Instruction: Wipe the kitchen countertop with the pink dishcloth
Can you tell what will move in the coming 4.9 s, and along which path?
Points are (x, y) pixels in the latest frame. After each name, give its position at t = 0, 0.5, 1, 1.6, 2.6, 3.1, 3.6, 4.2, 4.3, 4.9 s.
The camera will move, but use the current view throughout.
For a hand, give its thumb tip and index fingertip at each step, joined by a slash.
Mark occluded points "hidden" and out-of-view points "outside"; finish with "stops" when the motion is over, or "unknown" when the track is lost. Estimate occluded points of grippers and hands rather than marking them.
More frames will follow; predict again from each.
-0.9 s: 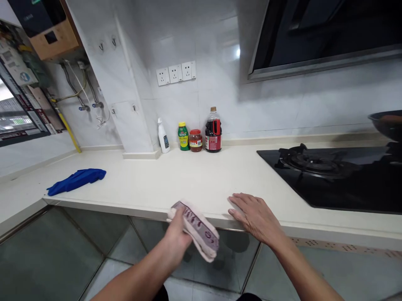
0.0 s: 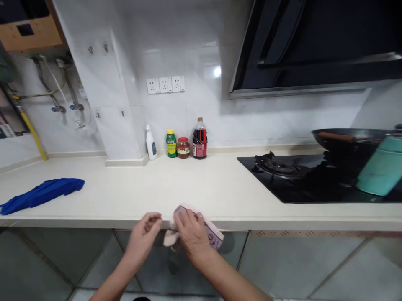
pink dishcloth: (193, 228) (216, 227) (304, 227) (204, 226) (273, 245) (309, 256) (341, 200) (296, 196) (276, 198) (253, 192)
left hand: (162, 220)/(161, 218) (165, 201)/(164, 199) (168, 200)/(167, 198) (167, 199)/(165, 197) (166, 197)/(163, 197) (166, 197)/(164, 197) stops
right hand: (177, 224)/(175, 214) (210, 228)/(206, 216) (303, 227)/(304, 209) (194, 227)/(193, 216) unknown

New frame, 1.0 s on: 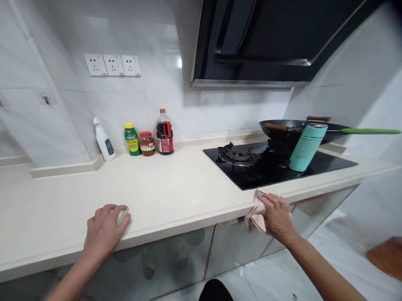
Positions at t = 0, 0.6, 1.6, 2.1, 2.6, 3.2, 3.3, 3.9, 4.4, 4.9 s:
pink dishcloth: (259, 212) (170, 236) (236, 236) (263, 236) (282, 183) (251, 184) (237, 189) (217, 187) (270, 173) (210, 184)
right hand: (258, 211)/(258, 196) (159, 241)/(157, 227) unknown

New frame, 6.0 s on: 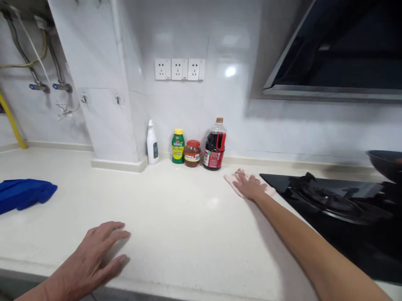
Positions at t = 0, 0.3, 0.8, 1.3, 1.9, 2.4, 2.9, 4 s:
pink dishcloth: (247, 184) (189, 187) (234, 195) (226, 213) (241, 223) (303, 262) (167, 268) (259, 275)
left hand: (118, 259)/(126, 235) (118, 251)/(126, 229) (121, 245)/(125, 228) (123, 242)/(126, 228) (119, 234)/(121, 226) stops
right hand: (234, 181)/(239, 174) (179, 193)/(182, 182) (230, 196)/(228, 186) (219, 219)/(219, 203) (240, 228)/(233, 211) (297, 276)/(291, 250) outside/(154, 272) outside/(257, 281)

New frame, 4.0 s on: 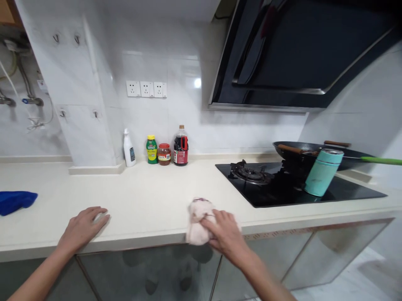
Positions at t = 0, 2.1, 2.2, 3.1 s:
pink dishcloth: (202, 221) (243, 215) (224, 214) (187, 206)
right hand: (208, 238)/(200, 222) (236, 218)/(237, 211) (215, 220)/(216, 212) (226, 205)/(224, 199)

